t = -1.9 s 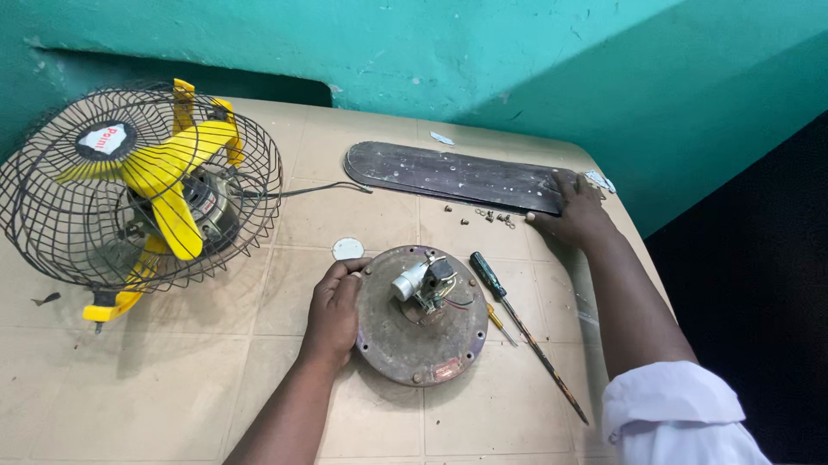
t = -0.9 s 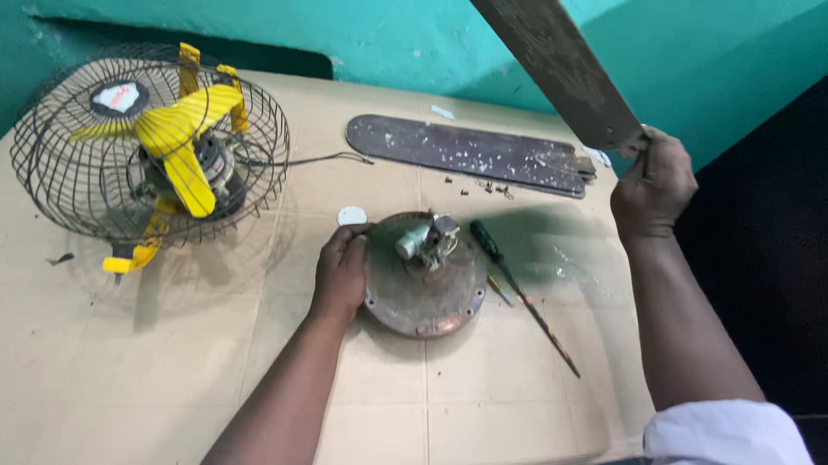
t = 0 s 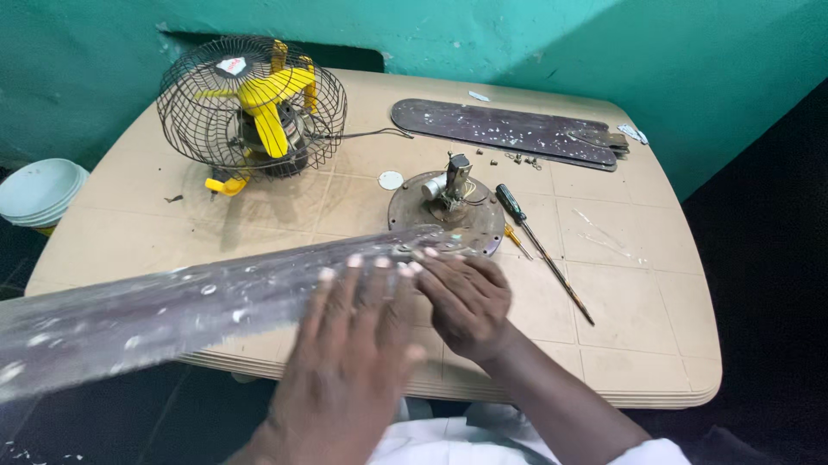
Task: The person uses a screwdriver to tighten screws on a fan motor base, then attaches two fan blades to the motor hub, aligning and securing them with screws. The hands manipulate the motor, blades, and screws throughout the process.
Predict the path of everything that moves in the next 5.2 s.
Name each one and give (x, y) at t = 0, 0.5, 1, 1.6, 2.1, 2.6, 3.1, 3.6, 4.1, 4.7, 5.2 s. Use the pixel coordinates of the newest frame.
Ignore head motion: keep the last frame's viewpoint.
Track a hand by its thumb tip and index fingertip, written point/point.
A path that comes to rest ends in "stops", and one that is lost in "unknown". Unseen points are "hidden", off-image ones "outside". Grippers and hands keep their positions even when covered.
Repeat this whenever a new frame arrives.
dark speckled fan blade: (226, 300) (207, 288) (229, 291) (250, 288) (210, 293) (194, 291) (261, 264) (318, 247) (418, 214) (454, 203) (441, 211)
left hand: (417, 351)/(398, 278) (311, 287)/(317, 247) (311, 303)/(323, 236) (328, 208)/(324, 222) (379, 215)/(348, 209) (379, 212)/(347, 214) (432, 202)/(401, 182) (405, 222)/(361, 205) (352, 289)/(346, 192) (293, 215)/(303, 199) (280, 234)/(289, 224)
right hand: (439, 280)/(416, 265) (381, 290)/(359, 263) (378, 296)/(360, 270) (381, 298)/(363, 275) (376, 298)/(363, 275) (369, 282)/(369, 267) (432, 245)/(409, 248) (486, 221)/(463, 211) (586, 192)/(569, 185) (630, 197)/(608, 181) (623, 191)/(600, 171)

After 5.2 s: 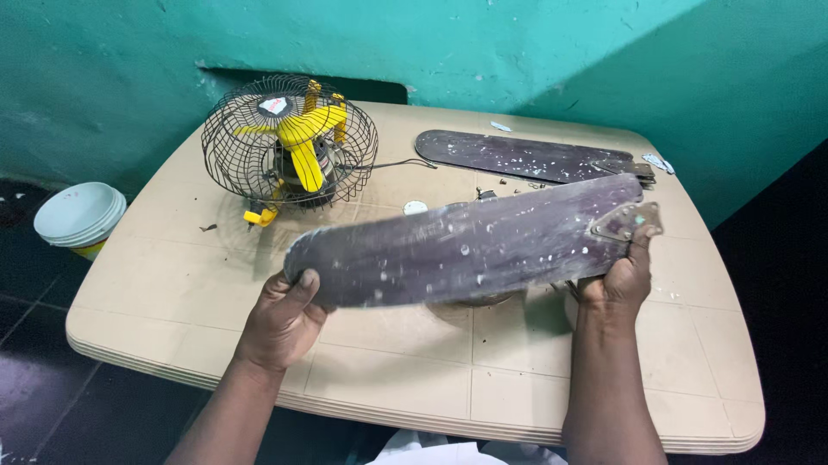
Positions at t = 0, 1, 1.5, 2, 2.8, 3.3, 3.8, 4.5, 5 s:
dark speckled fan blade: (468, 248) (440, 234) (384, 256) (263, 360) (258, 354) (313, 335) (312, 335) (284, 346) (277, 362)
left hand: (314, 274)/(322, 263) (273, 267)/(286, 256) (315, 274)/(270, 221) (346, 264)/(319, 288) (369, 266)/(335, 276) (351, 251)/(325, 286) (354, 261)/(329, 296) stops
right hand: (652, 227)/(625, 206) (612, 227)/(613, 214) (540, 246)/(539, 229) (406, 307)/(399, 297) (405, 303)/(390, 313) (406, 305)/(410, 313) (573, 204)/(572, 203) (557, 196)/(561, 195) (485, 270)/(481, 262)

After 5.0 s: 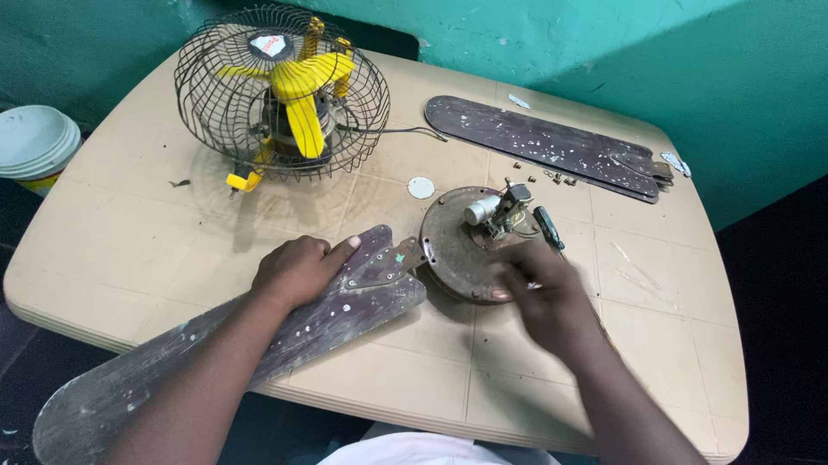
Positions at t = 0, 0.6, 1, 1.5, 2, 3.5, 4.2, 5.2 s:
dark speckled fan blade: (265, 342) (235, 346) (229, 346) (228, 347) (227, 346) (229, 349) (208, 323) (200, 300)
left hand: (357, 242)/(326, 276) (353, 244)/(325, 267) (351, 244)/(323, 270) (351, 244)/(323, 269) (352, 244)/(324, 271) (352, 246)/(320, 277) (366, 234)/(326, 259) (377, 227)/(332, 249)
right hand: (507, 268)/(504, 258) (421, 264)/(429, 245) (426, 267)/(434, 239) (427, 264)/(436, 237) (433, 268)/(438, 248) (459, 282)/(453, 264) (465, 286)/(462, 271) (463, 286)/(463, 274)

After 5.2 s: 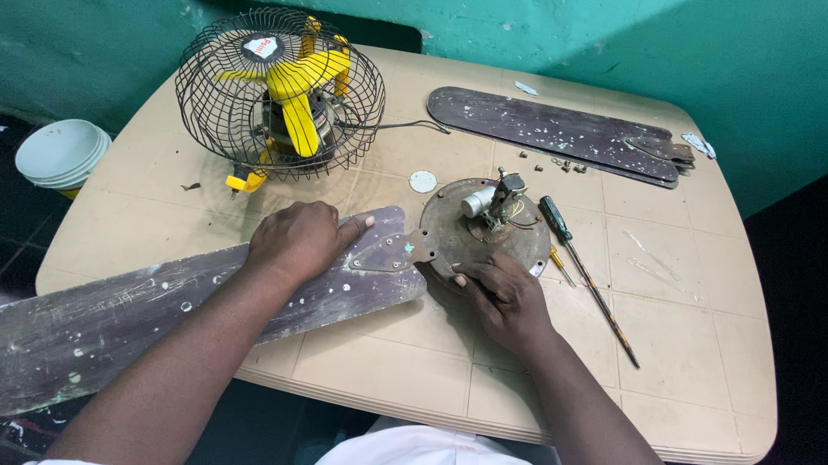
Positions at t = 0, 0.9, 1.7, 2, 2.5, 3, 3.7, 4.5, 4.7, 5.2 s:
dark speckled fan blade: (201, 300) (194, 291) (194, 300) (191, 299) (232, 295) (217, 293) (207, 303) (201, 307) stops
small metal screw: (538, 168) (538, 168) (538, 168) (538, 168) (538, 168) (538, 170) (438, 241) (425, 257) (425, 256) hidden
right hand: (461, 280)/(461, 268) (431, 302)/(432, 265) (432, 297)/(434, 262) (433, 299)/(434, 266) (590, 172)/(591, 164) (538, 173)/(536, 168) (454, 262)/(446, 248) (435, 264)/(433, 251) (428, 267)/(435, 253) (429, 270)/(435, 250)

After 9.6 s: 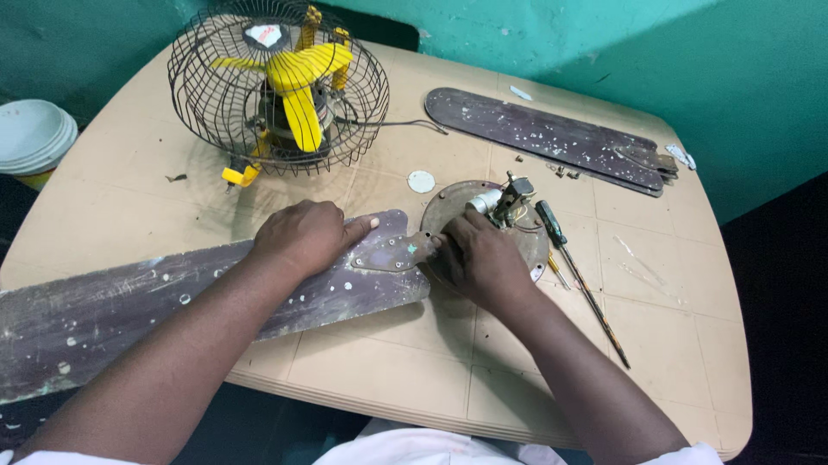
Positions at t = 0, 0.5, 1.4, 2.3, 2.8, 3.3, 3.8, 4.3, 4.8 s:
dark speckled fan blade: (201, 302) (203, 301) (204, 299) (212, 296) (224, 288) (210, 294) (205, 296) stops
small metal screw: (519, 159) (519, 159) (519, 159) (519, 159) (517, 153) (569, 109) (425, 226) stops
right hand: (435, 252)/(447, 240) (427, 262)/(441, 249) (440, 250)/(444, 238) (568, 190)/(571, 210) (519, 163)/(517, 156) (563, 126)/(561, 118) (423, 246)/(425, 223) (427, 239)/(427, 227) (433, 240)/(432, 229)

